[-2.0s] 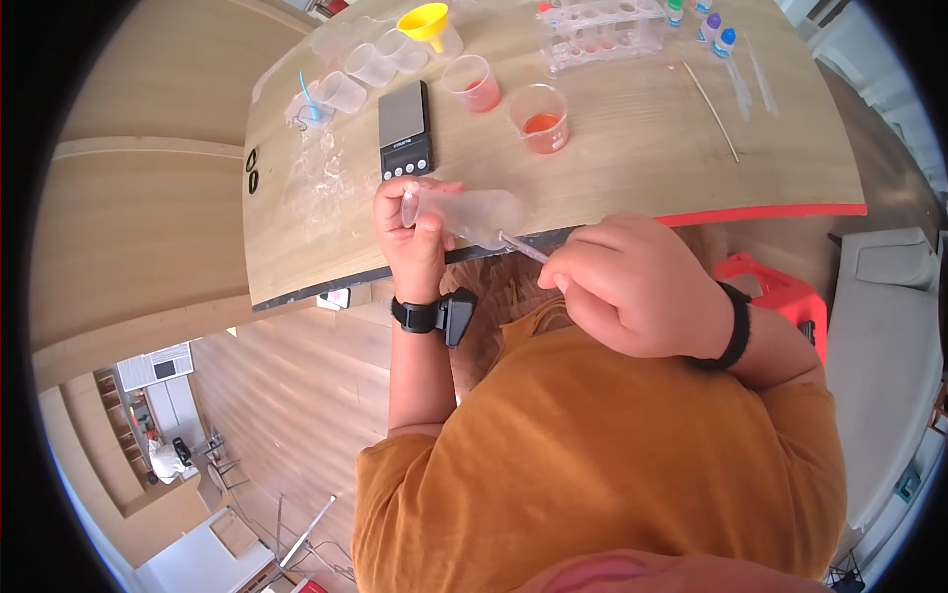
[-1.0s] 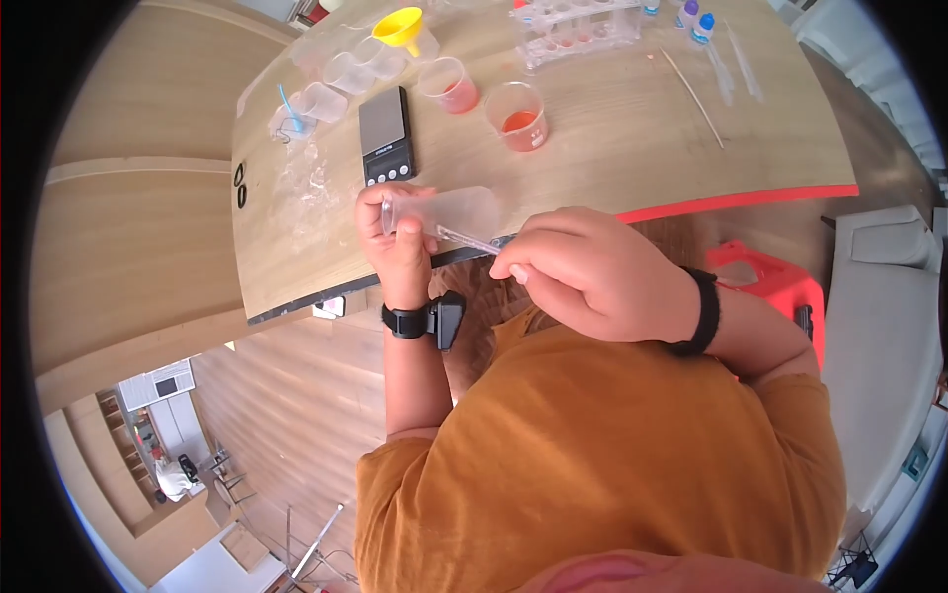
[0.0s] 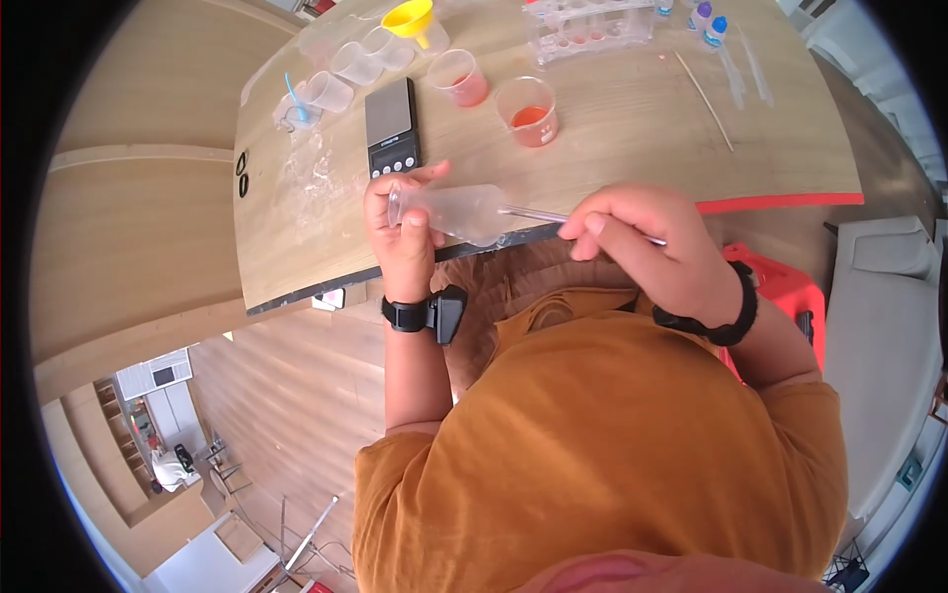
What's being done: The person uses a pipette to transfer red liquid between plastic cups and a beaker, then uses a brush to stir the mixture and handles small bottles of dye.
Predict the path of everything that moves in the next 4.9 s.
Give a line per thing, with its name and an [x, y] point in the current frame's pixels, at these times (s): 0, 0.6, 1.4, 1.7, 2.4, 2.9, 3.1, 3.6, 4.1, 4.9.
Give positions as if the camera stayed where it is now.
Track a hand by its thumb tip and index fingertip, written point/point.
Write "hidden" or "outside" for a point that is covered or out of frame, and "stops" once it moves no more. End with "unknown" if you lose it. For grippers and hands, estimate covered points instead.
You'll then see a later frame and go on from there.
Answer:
clear plastic conical flask: [452, 211] [456, 210] [462, 194] [463, 194] [465, 193] [454, 210] stops
thin silver brush: [561, 218] [546, 231] [535, 217] [539, 213] [579, 225] [546, 227] [486, 214] [504, 221] [513, 215] [528, 220]
left hand: [412, 212]/[410, 183] [416, 223]/[410, 174] [433, 209]/[420, 172] [436, 211]/[423, 174] [428, 204]/[420, 172] [414, 218]/[413, 177] [413, 218]/[411, 179] [412, 220]/[416, 177] [413, 223]/[419, 176] [414, 214]/[418, 169]
right hand: [599, 223]/[578, 238] [582, 247]/[558, 247] [570, 240]/[546, 233] [577, 237]/[553, 235] [611, 247]/[589, 241] [581, 246]/[553, 230] [534, 238]/[502, 221] [551, 239]/[523, 227] [559, 230]/[532, 218] [574, 239]/[549, 225]

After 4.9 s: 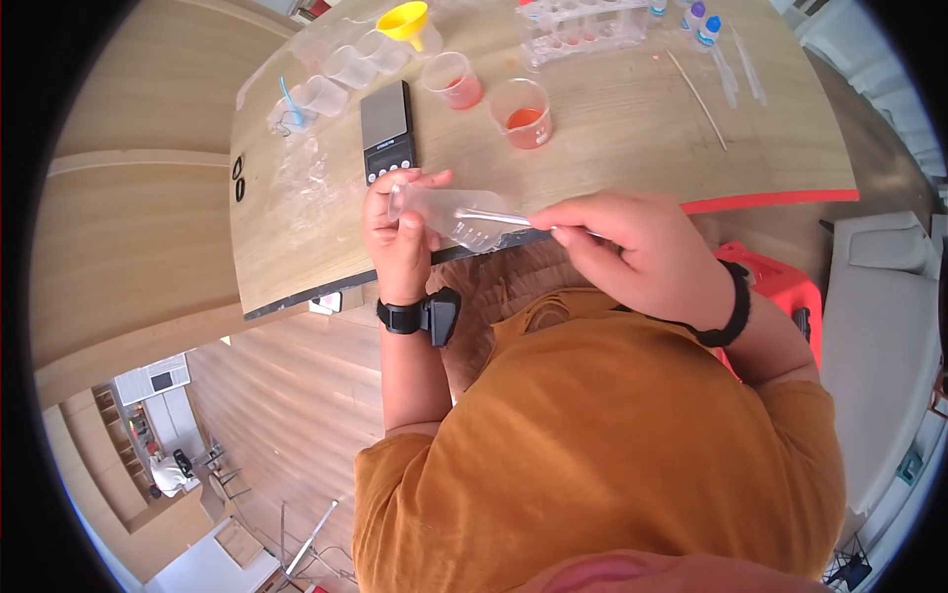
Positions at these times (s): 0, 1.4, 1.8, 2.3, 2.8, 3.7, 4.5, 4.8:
thin silver brush: [523, 221] [533, 248] [542, 247] [546, 251] [572, 236] [560, 240] [534, 237] [520, 219]
left hand: [409, 217]/[413, 172] [407, 229]/[399, 192] [408, 228]/[397, 190] [406, 231]/[400, 189] [406, 226]/[401, 182] stops
right hand: [568, 240]/[544, 226] [578, 265]/[553, 254] [580, 263]/[557, 252] [578, 268]/[556, 258] [607, 243]/[587, 239] [597, 253]/[577, 244] [576, 245]/[555, 240] [568, 237]/[547, 225]

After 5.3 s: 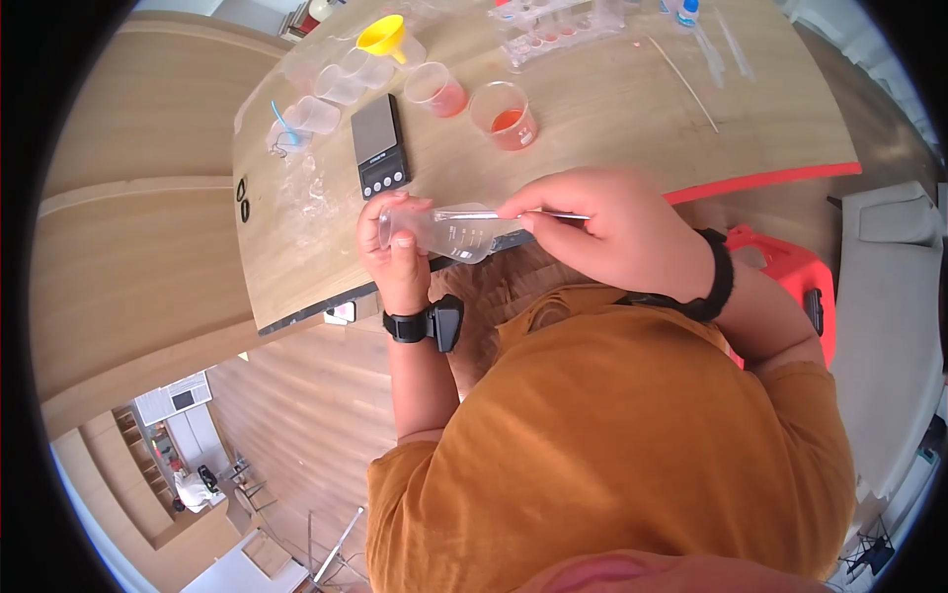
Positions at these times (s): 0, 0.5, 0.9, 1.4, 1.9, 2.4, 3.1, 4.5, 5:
clear plastic conical flask: [441, 230] [436, 223] [442, 209] [446, 219] [445, 219] [446, 220] [446, 222] [438, 219] [436, 217]
thin silver brush: [496, 215] [516, 221] [547, 194] [519, 211] [493, 222] [505, 204] [522, 201] [493, 233] [482, 228]
left hand: [400, 239]/[397, 194] [397, 240]/[395, 202] [409, 224]/[401, 180] [409, 221]/[402, 185] [409, 222]/[397, 186] [408, 225]/[398, 186] stops
right hand: [543, 221]/[519, 216] [550, 228]/[526, 225] [586, 205]/[564, 199] [557, 219]/[534, 214] [539, 229]/[520, 224] [545, 211]/[522, 209] [556, 204]/[536, 203] [540, 238]/[517, 234] [532, 237]/[510, 235]

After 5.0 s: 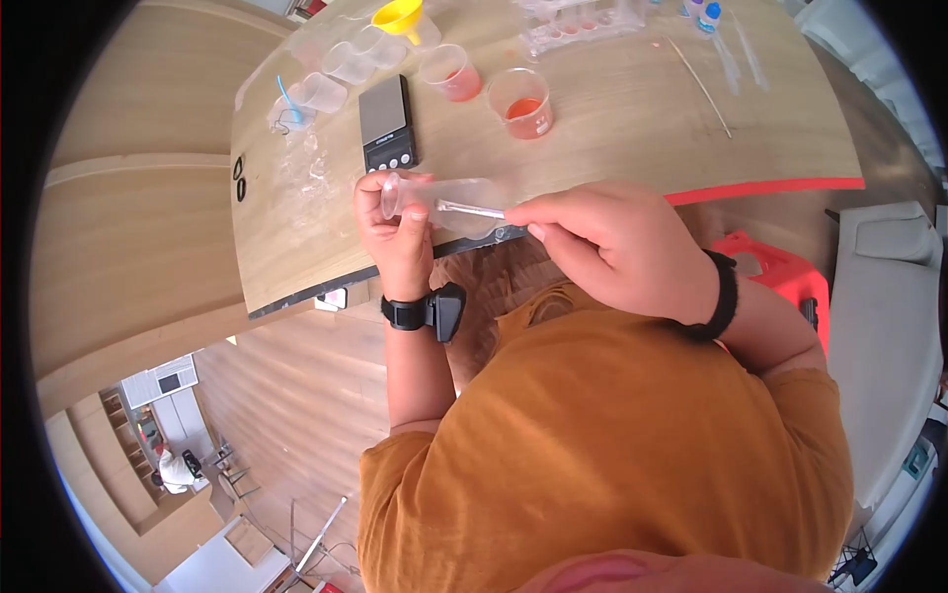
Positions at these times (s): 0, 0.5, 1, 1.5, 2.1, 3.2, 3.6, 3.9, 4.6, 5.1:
thin silver brush: [499, 213] [492, 211] [510, 207] [537, 213] [575, 221] [567, 203] [561, 193] [504, 199] [555, 207] [564, 219]
right hand: [550, 226]/[528, 222] [541, 223]/[514, 213] [551, 220]/[533, 212] [575, 218]/[552, 215] [602, 227]/[581, 219] [605, 211]/[580, 205] [597, 204]/[572, 194] [550, 215]/[527, 203] [589, 216]/[567, 207] [595, 229]/[571, 219]

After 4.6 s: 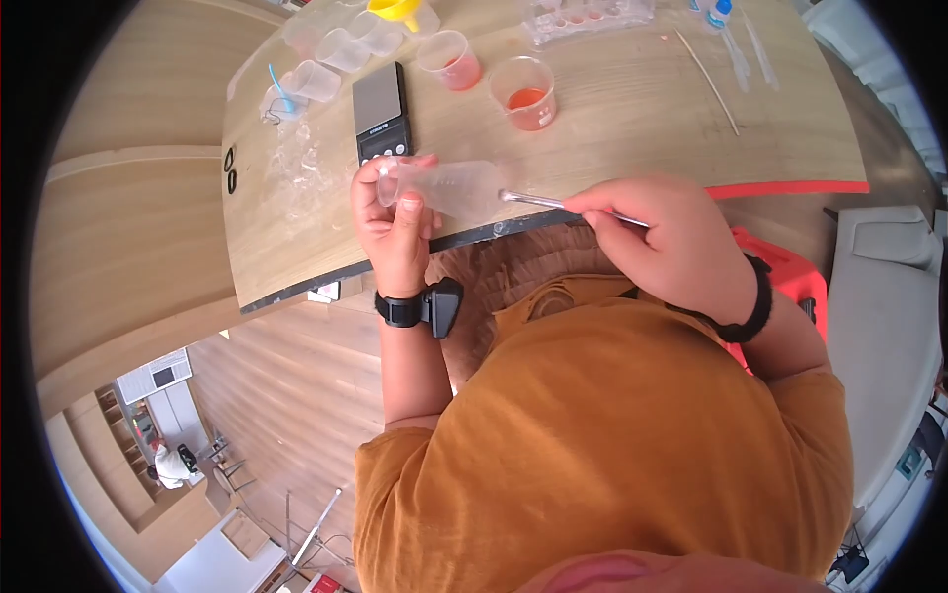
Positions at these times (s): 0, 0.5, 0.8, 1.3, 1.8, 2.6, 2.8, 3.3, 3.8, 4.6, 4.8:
clear plastic conical flask: [441, 187] [441, 186] [441, 187] [448, 196] [447, 196] [445, 189] [447, 189] [453, 204] [450, 206] stops
thin silver brush: [560, 203] [569, 216] [533, 209] [517, 188] [525, 202] [509, 214] [521, 221] [514, 185] [521, 185] [527, 203] [551, 216]
right hand: [595, 213]/[572, 203] [601, 228]/[576, 216] [573, 220]/[548, 213] [557, 197]/[534, 189] [569, 210]/[542, 202] [556, 228]/[532, 220] [570, 238]/[547, 226] [556, 192]/[530, 185] [561, 189]/[535, 182] [570, 216]/[548, 208] [583, 223]/[563, 215]

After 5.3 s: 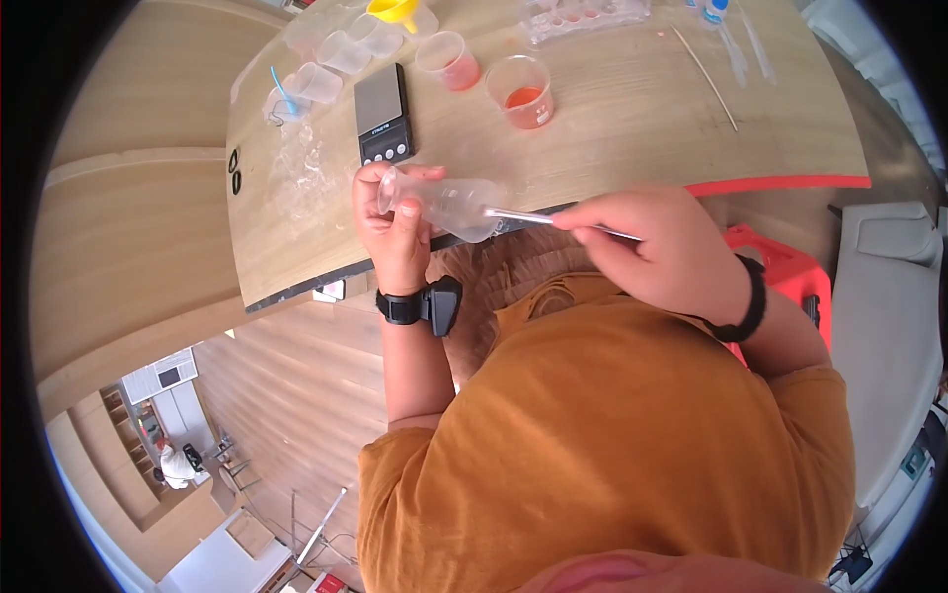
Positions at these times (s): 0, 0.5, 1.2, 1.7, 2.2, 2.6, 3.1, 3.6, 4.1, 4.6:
thin silver brush: [551, 219] [551, 217] [530, 207] [519, 218] [514, 222] [523, 225] [519, 225] [548, 213] [487, 205] [507, 207]
right hand: [589, 230]/[566, 223] [595, 230]/[569, 219] [576, 227]/[553, 208] [573, 229]/[544, 220] [564, 232]/[537, 227] [578, 236]/[551, 231] [570, 242]/[538, 234] [588, 228]/[563, 221] [538, 226]/[516, 209] [558, 223]/[533, 213]

